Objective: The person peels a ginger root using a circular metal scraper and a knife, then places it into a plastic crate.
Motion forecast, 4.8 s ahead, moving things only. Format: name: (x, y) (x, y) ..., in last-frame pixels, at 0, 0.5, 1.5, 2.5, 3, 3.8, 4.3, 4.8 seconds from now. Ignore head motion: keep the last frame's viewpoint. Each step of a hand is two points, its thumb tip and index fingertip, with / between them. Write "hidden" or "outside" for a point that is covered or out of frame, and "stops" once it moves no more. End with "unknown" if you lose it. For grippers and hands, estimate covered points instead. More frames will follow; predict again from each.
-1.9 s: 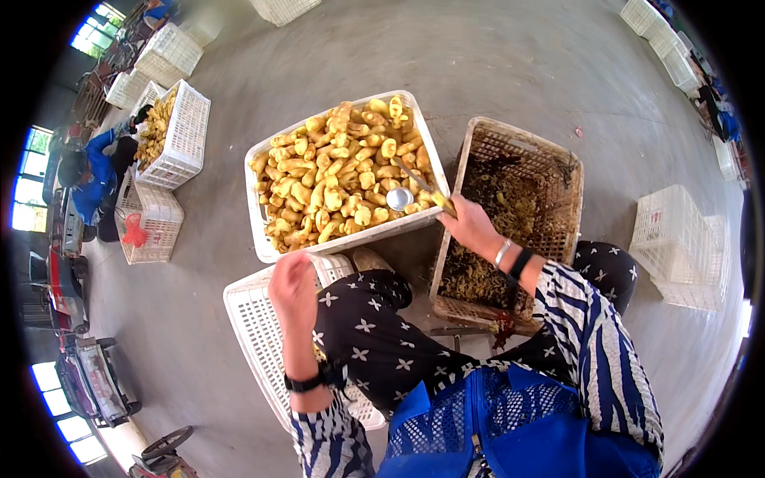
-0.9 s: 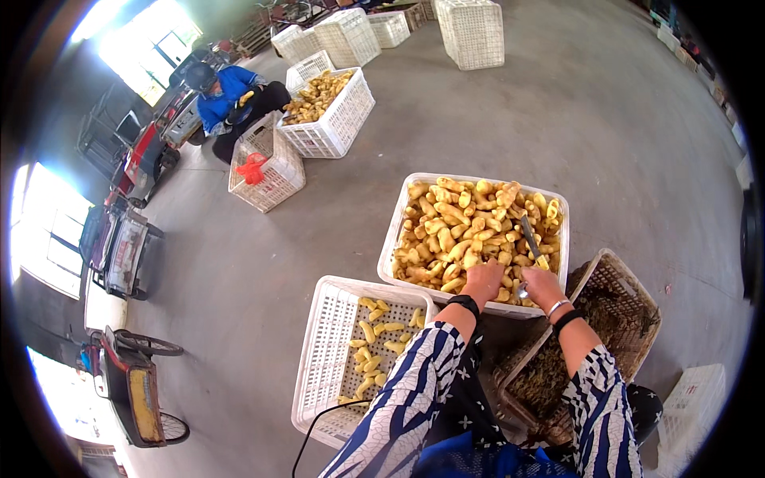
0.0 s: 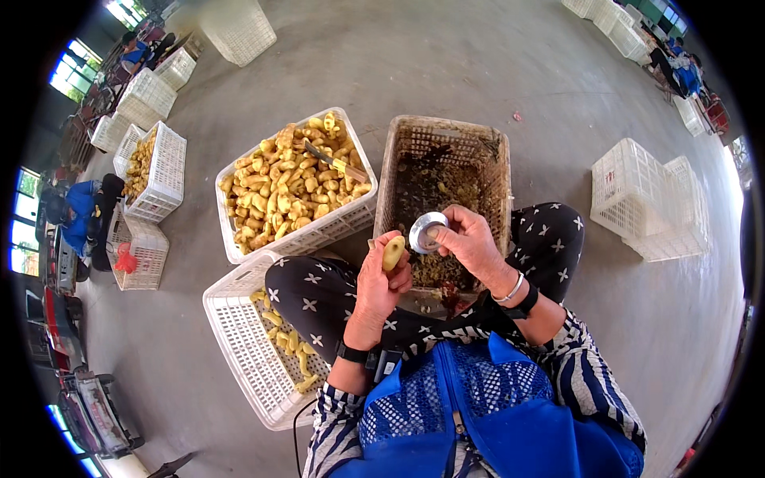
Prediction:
circular metal scraper: (428, 232) (447, 261) (460, 248) (471, 225) (448, 266) (445, 246) (459, 244) (451, 264)
small yellow ginger root: (392, 252) (424, 259) (422, 265) (426, 270) (411, 270) (411, 269) (417, 271) (418, 285)
left hand: (370, 239)/(398, 237) (422, 254)/(433, 257) (423, 265)/(427, 255) (426, 272)/(429, 263) (402, 257)/(418, 257) (404, 257)/(421, 261) (412, 257)/(428, 255) (433, 286)/(422, 267)
right hand: (431, 234)/(435, 231) (450, 255)/(455, 255) (456, 249)/(470, 252) (463, 226)/(476, 229) (443, 267)/(454, 262) (449, 243)/(459, 242) (454, 244)/(466, 248) (458, 256)/(458, 254)

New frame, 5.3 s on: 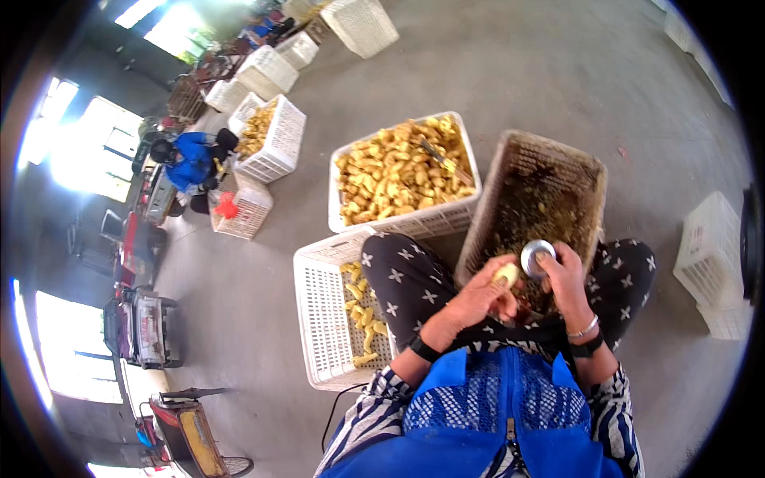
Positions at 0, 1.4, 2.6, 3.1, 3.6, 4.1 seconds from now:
circular metal scraper: (538, 258) (540, 235) (543, 237) (528, 267) (523, 277) (531, 276)
small yellow ginger root: (506, 276) (481, 273) (484, 264) (506, 273) (501, 282) (504, 284)
left hand: (507, 285)/(511, 259) (470, 252)/(491, 263) (477, 255)/(495, 253) (505, 276)/(508, 255) (514, 292)/(512, 266) (510, 293)/(511, 273)
right hand: (535, 259)/(539, 259) (532, 239)/(540, 244) (541, 239)/(541, 245) (533, 257)/(526, 257) (532, 269)/(535, 268) (538, 266)/(530, 266)

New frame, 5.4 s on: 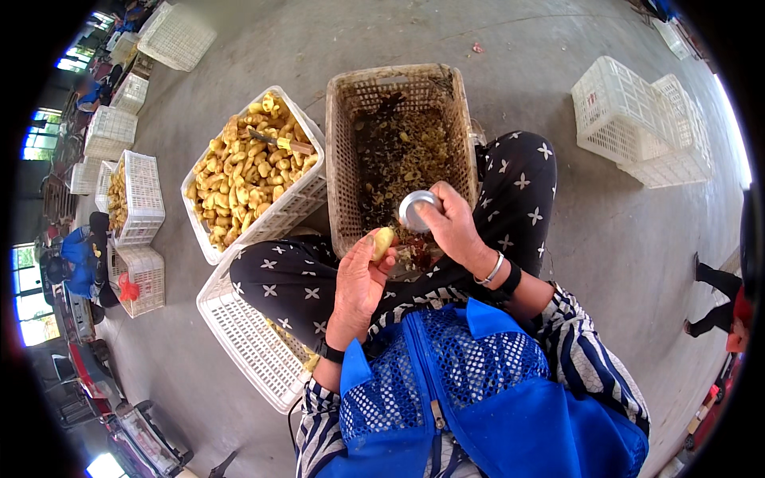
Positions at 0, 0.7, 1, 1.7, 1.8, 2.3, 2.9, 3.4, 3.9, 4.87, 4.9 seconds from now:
circular metal scraper: (420, 212) (413, 235) (427, 226) (425, 239) (421, 236) (414, 224) (417, 239) (415, 243) (413, 241) (396, 251) (396, 245)
small yellow ginger root: (381, 244) (385, 247) (388, 246) (394, 256) (393, 251) (369, 246) (377, 254) (382, 249) (384, 250) (378, 263) (378, 261)
left hand: (368, 237)/(382, 230) (394, 258)/(382, 233) (398, 259)/(382, 236) (398, 264)/(391, 247) (391, 258)/(388, 245) (356, 255)/(367, 225) (383, 265)/(377, 237) (390, 256)/(385, 233) (391, 255)/(387, 234) (368, 248)/(384, 231) (368, 247)/(385, 231)
right hand: (417, 209)/(421, 209) (415, 224)/(418, 220) (427, 216)/(426, 218) (416, 234)/(424, 232) (418, 227)/(427, 226) (409, 222)/(413, 222) (412, 242)/(406, 237) (408, 239)/(405, 233) (408, 231)/(410, 237) (391, 253)/(390, 243) (392, 249)/(394, 240)

